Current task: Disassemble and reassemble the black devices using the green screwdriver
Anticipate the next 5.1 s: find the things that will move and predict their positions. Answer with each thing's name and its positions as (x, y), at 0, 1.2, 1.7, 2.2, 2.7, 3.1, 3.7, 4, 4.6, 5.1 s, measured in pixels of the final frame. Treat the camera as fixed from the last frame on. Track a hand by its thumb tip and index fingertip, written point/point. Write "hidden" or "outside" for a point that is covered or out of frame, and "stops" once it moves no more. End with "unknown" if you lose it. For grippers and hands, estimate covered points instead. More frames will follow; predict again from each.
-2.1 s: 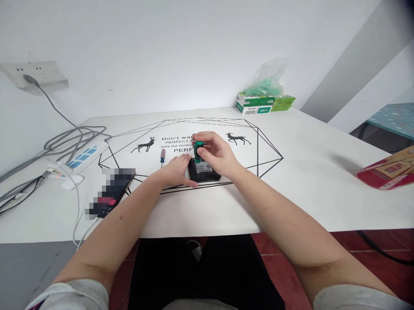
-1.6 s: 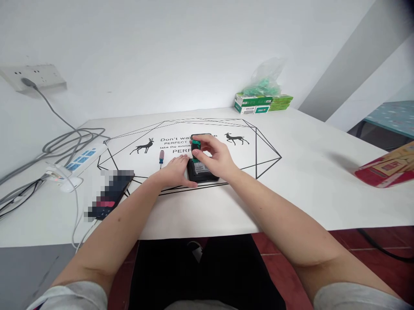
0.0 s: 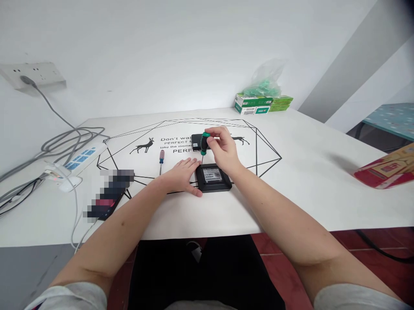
green and black screwdriver: (204, 146) (203, 147) (204, 147) (203, 148) (203, 147) (204, 147) (202, 149) (205, 147) (232, 139) (228, 148)
left hand: (203, 197)/(202, 162) (205, 196)/(201, 161) (204, 197)/(200, 161) (204, 197)/(201, 161) (205, 197)/(202, 161) (205, 197)/(202, 161) (204, 197)/(201, 161) (204, 197)/(202, 161) (202, 197)/(200, 161) (209, 193)/(213, 163)
right hand: (207, 137)/(206, 133) (205, 140)/(205, 135) (206, 140)/(202, 136) (199, 145)/(200, 135) (205, 141)/(204, 135) (201, 145)/(203, 137) (205, 145)/(201, 138) (204, 143)/(209, 137) (224, 137)/(226, 128) (218, 151)/(222, 146)

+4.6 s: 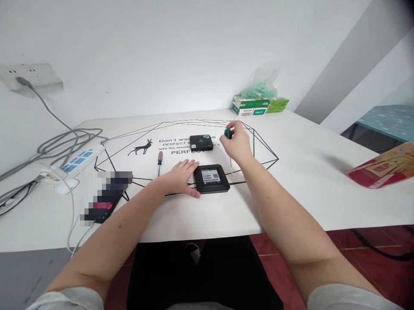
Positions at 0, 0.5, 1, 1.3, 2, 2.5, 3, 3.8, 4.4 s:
green and black screwdriver: (229, 140) (225, 149) (222, 157) stops
black square device: (211, 178) (208, 178) (183, 157) (189, 167) (182, 160) (179, 147) (178, 147) (176, 143) (176, 144)
left hand: (200, 198)/(198, 162) (207, 194)/(211, 164) (194, 159)/(176, 137) (192, 177)/(189, 152) (182, 170)/(178, 154) (175, 154)/(173, 154) (179, 158)/(181, 157) (179, 158)/(176, 148) (168, 158)/(169, 148)
right hand: (222, 138)/(224, 129) (216, 152)/(220, 147) (186, 175)/(183, 146) (195, 179)/(183, 154) (191, 166)/(191, 161) (196, 156)/(196, 155) (196, 156)/(193, 146) (194, 154)/(192, 145) (184, 149)/(182, 147)

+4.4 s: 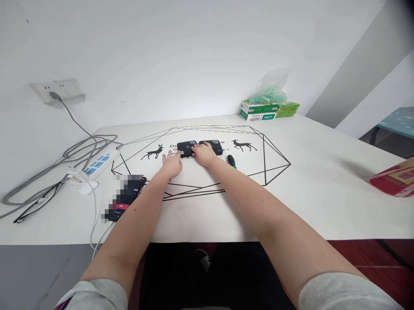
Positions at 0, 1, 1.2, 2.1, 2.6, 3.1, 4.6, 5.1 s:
green and black screwdriver: (232, 162) (232, 162) (232, 162) (228, 159) (225, 158) (216, 145) (213, 149) (209, 151)
black square device: (211, 147) (210, 149) (212, 155) (202, 166) (207, 177) stops
left hand: (178, 163)/(180, 153) (171, 164)/(171, 159) (172, 162)/(172, 158) (205, 182)/(197, 147) (207, 190)/(210, 166) (207, 191)/(210, 166) (211, 191)/(209, 165) (211, 191)/(210, 166)
right hand: (194, 154)/(192, 152) (202, 151)/(206, 148) (202, 159)/(206, 153) (207, 147)/(208, 155) (223, 159)/(223, 148) (211, 144)/(213, 131) (211, 142)/(208, 139) (211, 144)/(204, 141)

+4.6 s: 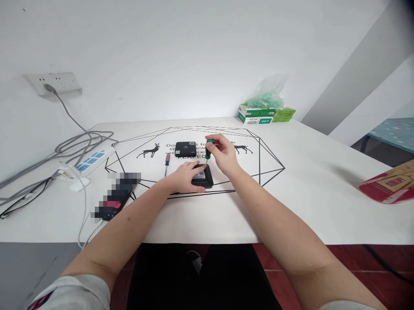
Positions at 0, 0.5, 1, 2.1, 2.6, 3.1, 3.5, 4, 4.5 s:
right hand: (207, 143)/(205, 140) (207, 145)/(200, 141) (211, 146)/(203, 139) (207, 144)/(206, 139) (207, 143)/(206, 140) (211, 146)/(206, 138) (210, 144)/(206, 140) (204, 146)/(209, 137) (207, 144)/(212, 135)

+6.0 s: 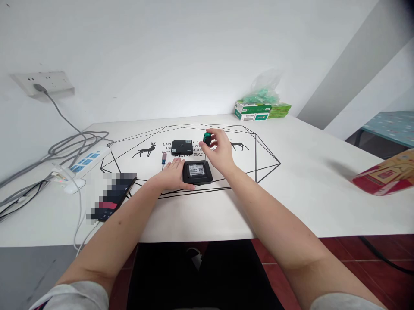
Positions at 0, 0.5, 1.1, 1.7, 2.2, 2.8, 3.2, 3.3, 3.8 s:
left hand: (196, 189)/(186, 160) (194, 191)/(185, 160) (194, 191)/(186, 160) (194, 191)/(186, 160) (194, 191)/(186, 160) (194, 191)/(187, 160) (195, 191)/(188, 160) (194, 190)/(188, 160) (191, 166)/(191, 167)
right hand: (202, 143)/(205, 132) (204, 142)/(209, 129) (205, 143)/(206, 131) (208, 142)/(205, 131) (203, 144)/(204, 130) (204, 142)/(208, 130) (207, 139)/(212, 128) (208, 138)/(214, 126) (204, 137)/(210, 129)

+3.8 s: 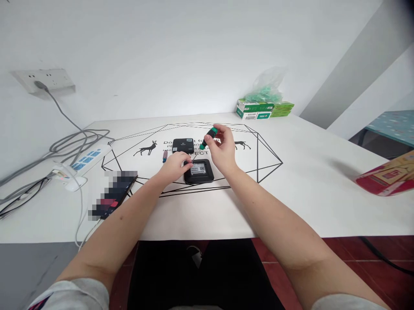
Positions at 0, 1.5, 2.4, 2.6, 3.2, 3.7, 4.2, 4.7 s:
green and black screwdriver: (207, 140) (206, 142) (201, 146) stops
black square device: (199, 171) (204, 173) (209, 178) stops
left hand: (192, 164)/(192, 166) (196, 189)/(193, 163) (202, 194)/(200, 164) stops
right hand: (205, 136)/(212, 127) (204, 138)/(208, 128) (200, 146)/(196, 135) (203, 146)/(194, 136) (199, 143)/(200, 137) (204, 142)/(198, 136) (206, 141)/(200, 139) (197, 147)/(200, 138)

